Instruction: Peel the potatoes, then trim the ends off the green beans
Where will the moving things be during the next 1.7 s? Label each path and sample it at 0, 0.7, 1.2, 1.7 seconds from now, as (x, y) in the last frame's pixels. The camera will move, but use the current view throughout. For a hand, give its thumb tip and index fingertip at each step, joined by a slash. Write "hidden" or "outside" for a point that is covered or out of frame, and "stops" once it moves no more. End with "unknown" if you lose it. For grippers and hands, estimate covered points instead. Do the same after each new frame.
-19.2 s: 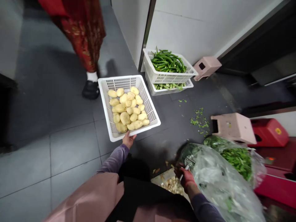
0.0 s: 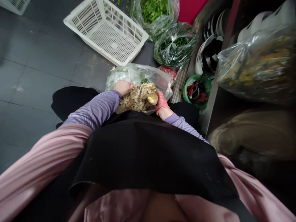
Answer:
metal vegetable peeler: (136, 90) (151, 91) (140, 83) (142, 91)
left hand: (135, 87)/(133, 89) (139, 83)/(135, 89) (137, 81)/(133, 89) (141, 93)/(142, 94)

